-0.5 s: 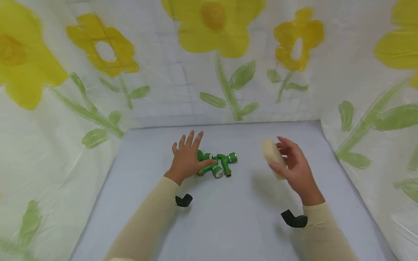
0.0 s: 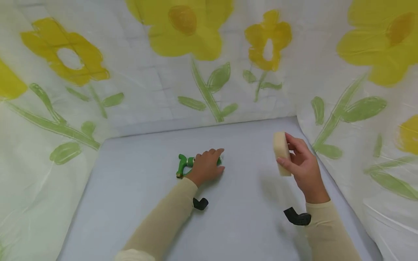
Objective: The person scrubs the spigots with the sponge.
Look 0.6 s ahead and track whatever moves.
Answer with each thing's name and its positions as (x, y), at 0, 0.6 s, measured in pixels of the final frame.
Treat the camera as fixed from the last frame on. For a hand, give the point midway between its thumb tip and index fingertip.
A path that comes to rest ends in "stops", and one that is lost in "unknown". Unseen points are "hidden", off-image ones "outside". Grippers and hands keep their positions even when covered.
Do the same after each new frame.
green spigot with chrome knob: (219, 161) (210, 154)
left hand: (222, 158) (208, 145)

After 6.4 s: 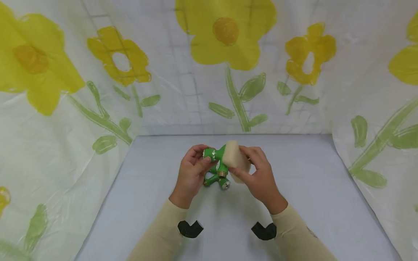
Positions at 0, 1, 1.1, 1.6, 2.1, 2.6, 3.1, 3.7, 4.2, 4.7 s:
beige sponge: (236, 160) (234, 160) (235, 159) (236, 156) (239, 155) (239, 156) (236, 155) (215, 170) (225, 162) (225, 162)
green spigot with chrome knob: (217, 156) (217, 158) (217, 158) (217, 159) (218, 160) (219, 160) (218, 158) (223, 151) (216, 148) (215, 148)
left hand: (206, 152) (207, 154) (208, 154) (208, 154) (210, 153) (213, 158) (216, 161) (217, 163) (219, 160) (217, 159)
right hand: (230, 161) (228, 162) (229, 160) (229, 158) (232, 156) (232, 156) (230, 157) (220, 164) (226, 159) (225, 160)

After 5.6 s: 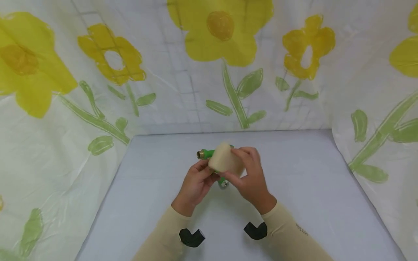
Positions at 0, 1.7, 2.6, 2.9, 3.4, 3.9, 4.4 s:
beige sponge: (226, 160) (234, 158) (226, 161) (237, 152) (226, 157) (231, 155) (228, 160)
green spigot with chrome knob: (210, 154) (215, 155) (210, 154) (219, 159) (214, 164) (215, 167) (216, 168)
right hand: (223, 161) (237, 155) (226, 162) (233, 155) (232, 156) (231, 158) (229, 161)

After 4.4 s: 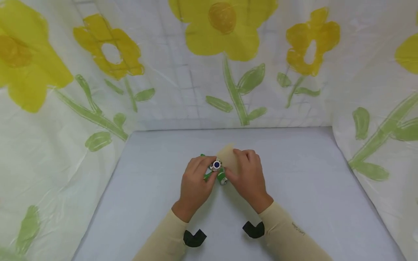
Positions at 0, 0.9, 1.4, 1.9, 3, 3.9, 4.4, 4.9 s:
beige sponge: (228, 158) (229, 167) (226, 159) (228, 164) (229, 165) (229, 161) (232, 155) (230, 159)
green spigot with chrome knob: (216, 166) (208, 164) (213, 170) (207, 159) (209, 161) (211, 160) (215, 163) (218, 172)
left hand: (215, 164) (202, 157) (217, 168) (212, 160) (208, 162) (213, 165) (217, 167) (217, 167)
right hand: (229, 159) (227, 169) (225, 159) (228, 163) (229, 166) (229, 165) (232, 159) (232, 161)

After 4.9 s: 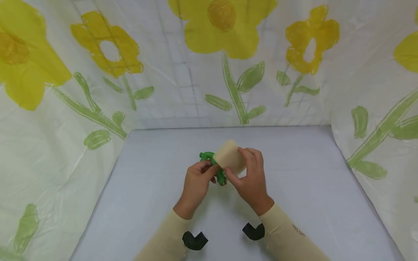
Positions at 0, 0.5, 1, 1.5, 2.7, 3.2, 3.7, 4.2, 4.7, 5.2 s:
beige sponge: (229, 157) (231, 159) (224, 164) (230, 158) (231, 163) (228, 168) (220, 168) (218, 167) (238, 159) (244, 156)
green spigot with chrome knob: (217, 170) (220, 174) (218, 178) (218, 171) (208, 163) (206, 162) (200, 159) (196, 159) (160, 166) (139, 176)
left hand: (216, 166) (218, 169) (210, 165) (213, 164) (205, 159) (205, 160) (202, 161) (199, 160) (154, 159) (130, 168)
right hand: (231, 160) (232, 161) (227, 165) (230, 160) (228, 164) (227, 166) (221, 168) (218, 167) (237, 158) (244, 155)

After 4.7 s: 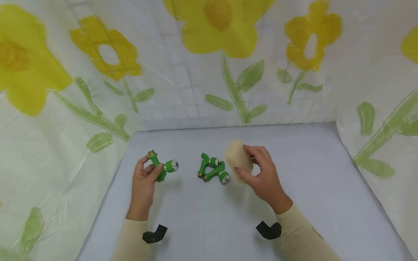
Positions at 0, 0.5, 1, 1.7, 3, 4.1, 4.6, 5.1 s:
beige sponge: (238, 159) (244, 156) (246, 157) (249, 156) (238, 164) (221, 172) (219, 175) (220, 176)
green spigot with chrome knob: (162, 167) (142, 178) (144, 177) (141, 178) stops
green spigot with chrome knob: (218, 171) (218, 171) (218, 171) (218, 171) (222, 152) (217, 155) stops
left hand: (155, 160) (133, 170) (132, 167) (167, 141) (214, 151) (209, 149) stops
right hand: (238, 159) (244, 155) (246, 156) (248, 154) (237, 163) (222, 170) (221, 173) (221, 174)

